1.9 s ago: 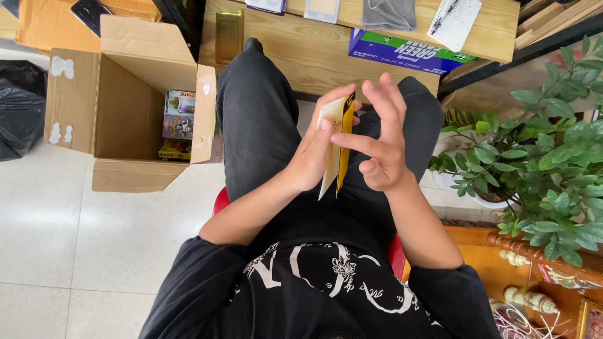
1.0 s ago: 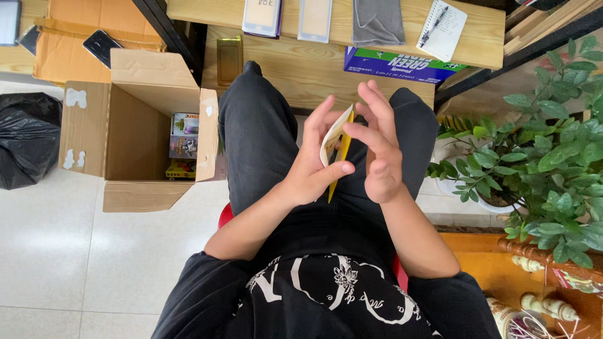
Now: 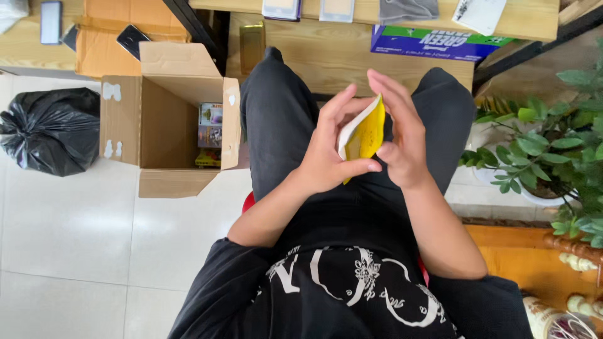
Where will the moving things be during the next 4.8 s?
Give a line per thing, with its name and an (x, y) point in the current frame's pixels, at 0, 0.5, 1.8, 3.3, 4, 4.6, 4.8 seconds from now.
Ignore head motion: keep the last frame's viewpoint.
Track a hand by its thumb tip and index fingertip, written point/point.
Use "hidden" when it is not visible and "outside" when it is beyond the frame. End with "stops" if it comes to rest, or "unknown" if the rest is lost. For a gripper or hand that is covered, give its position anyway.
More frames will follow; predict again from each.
white sleeve marked J7PRO 80K: (352, 129) (303, 101) (335, 116) (316, 155) (319, 149) (321, 156) (324, 151)
yellow-backed screen protector: (367, 137) (416, 115) (424, 34) (391, 118) (398, 128) (391, 139) (394, 125)
left hand: (380, 167)/(347, 79) (332, 111)/(312, 65) (319, 94)/(340, 90) (311, 130)/(314, 124) (313, 126)/(317, 121) (313, 135)/(317, 127) (318, 136)/(321, 130)
right hand: (379, 149)/(372, 78) (469, 96)/(407, 60) outside (471, 71)/(392, 9) (477, 96)/(396, 47) (469, 101)/(366, 83) (459, 90)/(380, 70)

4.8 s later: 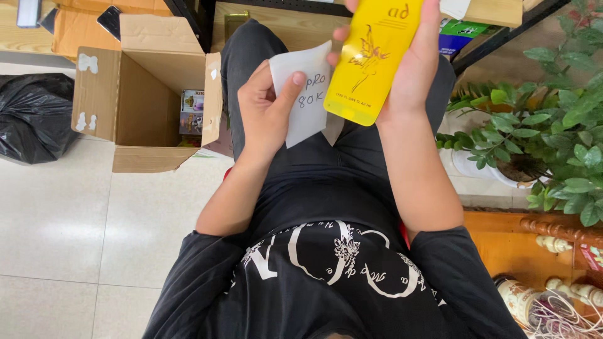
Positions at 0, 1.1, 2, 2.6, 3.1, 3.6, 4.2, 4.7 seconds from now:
white sleeve marked J7PRO 80K: (303, 92) (295, 87) (338, 107) (338, 120) (342, 83) (338, 96) (344, 115) (341, 104)
yellow-backed screen protector: (371, 55) (318, 57) hidden hidden hidden hidden hidden hidden
left hand: (298, 72)/(301, 71) (312, 79)/(308, 76) (305, 91)/(293, 99) (315, 108)/(301, 116) (296, 97)/(267, 38) (303, 100)/(307, 98) (330, 110)/(299, 114) (324, 97)/(289, 99)
right hand: (430, 4)/outside (329, 59)/(334, 25) (363, 98)/(374, 100) (353, 115)/(378, 119) (377, 88)/(378, 70) (397, 138)/(395, 77) (357, 109)/(389, 117) (356, 97)/(382, 108)

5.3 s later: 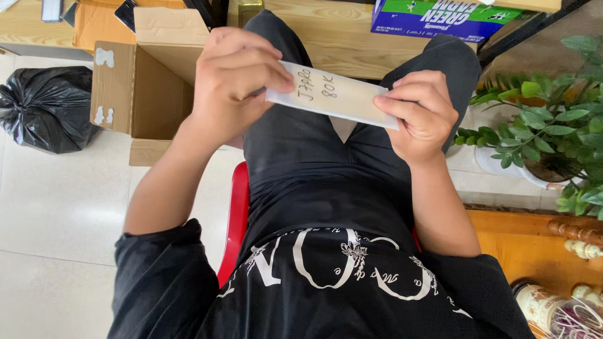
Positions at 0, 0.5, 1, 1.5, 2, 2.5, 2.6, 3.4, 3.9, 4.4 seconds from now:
white sleeve marked J7PRO 80K: (333, 95) (325, 12) outside outside outside outside stops
left hand: (288, 70)/(290, 89) (315, 24)/(319, 14) outside outside outside (269, 1)/outside (272, 9)/outside (298, 40)/(289, 41) (290, 42)/(283, 46) (302, 20)/(296, 18)
right hand: (379, 97)/(376, 100) (359, 72)/(367, 52) (420, 30)/(427, 28) (420, 23)/(423, 26) (425, 17)/(430, 25) (413, 25)/(418, 28) (413, 29)/(417, 31) (413, 45)/(417, 47) (363, 41)/(369, 37) outside/(330, 15)

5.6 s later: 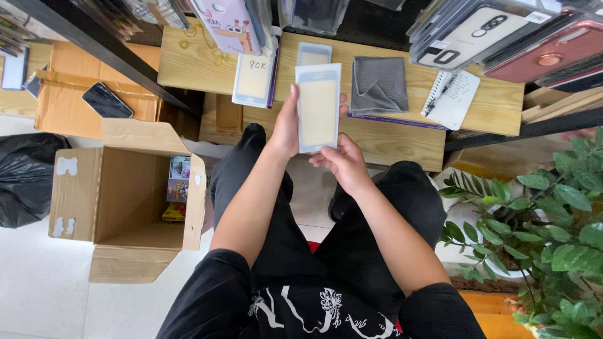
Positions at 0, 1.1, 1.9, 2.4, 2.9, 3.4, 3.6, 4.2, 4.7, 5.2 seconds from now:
plain white sleeve: (318, 107) (307, 120) (304, 131) (344, 162) (353, 164) (357, 179) (345, 186) (325, 202) (298, 245) (280, 262)
yellow-backed screen protector: hidden (311, 78) (310, 91) (359, 140) (371, 131) (407, 125) (370, 140) (336, 160) (332, 188) (320, 198)
left hand: (298, 83)/(327, 88) (278, 92)/(336, 112) (278, 101)/(333, 123) (330, 139)/(361, 163) (337, 146)/(366, 161) (343, 169)/(372, 181) (336, 144)/(376, 166) (320, 133)/(359, 144) (312, 162)/(352, 167) (292, 167)/(346, 176)
right hand: (324, 145)/(327, 140) (304, 159)/(306, 157) (326, 155)/(322, 145) (380, 144)/(360, 134) (397, 127)/(377, 107) (460, 111)/(425, 85) (419, 117)/(382, 95) (388, 134)/(358, 110) (341, 231)/(332, 181) (334, 258)/(331, 212)

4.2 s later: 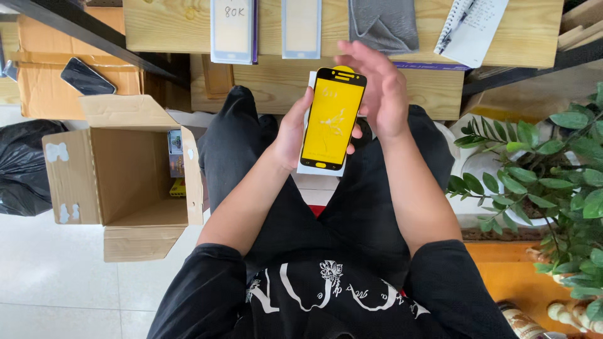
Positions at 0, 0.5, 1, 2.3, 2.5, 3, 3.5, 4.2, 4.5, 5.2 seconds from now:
plain white sleeve: (318, 171) (294, 217) (278, 235) (307, 241) (292, 237) (250, 159) (283, 165) (318, 182) (311, 181) (321, 170)
yellow-backed screen protector: (333, 120) (328, 153) (315, 167) (331, 190) (327, 178) (294, 160) (315, 172) (350, 161) (366, 169) (437, 154)
left hand: (311, 89)/(358, 99) (301, 125)/(350, 127) (278, 133)/(342, 138) (319, 155)/(359, 167) (306, 156)/(353, 153) (256, 129)/(319, 122) (291, 141)/(331, 118) (361, 189)/(337, 121) (342, 178)/(337, 129) (321, 157)/(325, 153)
right hand: (390, 82)/(352, 55) (341, 200)/(327, 146) (336, 229)/(329, 181) (323, 212)/(316, 146) (339, 197)/(341, 135) (318, 245)/(327, 188) (310, 235)/(297, 191) (358, 161)/(368, 116) (402, 146)/(385, 106) (519, 145)/(488, 83)

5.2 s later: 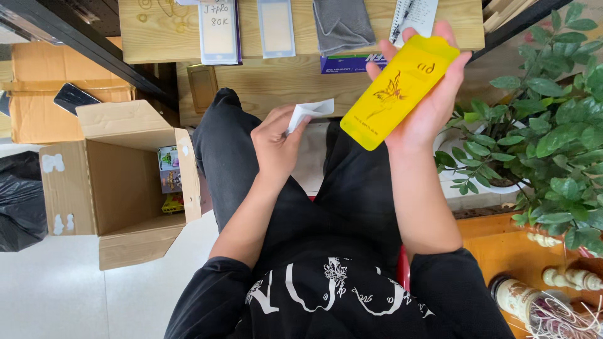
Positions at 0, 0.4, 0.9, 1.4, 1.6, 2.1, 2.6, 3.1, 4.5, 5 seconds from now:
plain white sleeve: (309, 113) (311, 117) (284, 98) (221, 42) (226, 36) (224, 22) (217, 34) stops
yellow-backed screen protector: (399, 92) (372, 78) hidden hidden hidden hidden hidden hidden hidden hidden
plain white sleeve: (276, 27) (276, 27) (276, 27) (276, 27) (278, 24) (287, 30) (292, 62) (294, 117) (305, 209) (292, 207)
yellow-backed screen protector: hidden hidden hidden hidden hidden hidden hidden (287, 71) (315, 150) (298, 141)
left hand: (307, 116)/(310, 113) (315, 121)/(316, 110) (290, 100)/(290, 94) (198, 19)/(199, 17) (198, 17)/(200, 9) (243, 37)/(215, 14) (268, 68)/(258, 57) (256, 93)/(315, 86) (282, 122)/(340, 128) (264, 119)/(319, 120)
right hand: (454, 64)/(425, 30) (416, 63)/(418, 35) (292, 107)/(290, 79) (287, 50)/(289, 64) (287, 51)/(288, 64) (297, 61)/(300, 61) (310, 98)/(315, 89) (313, 151)/(311, 146) (347, 132)/(315, 89) (312, 227)/(286, 192)

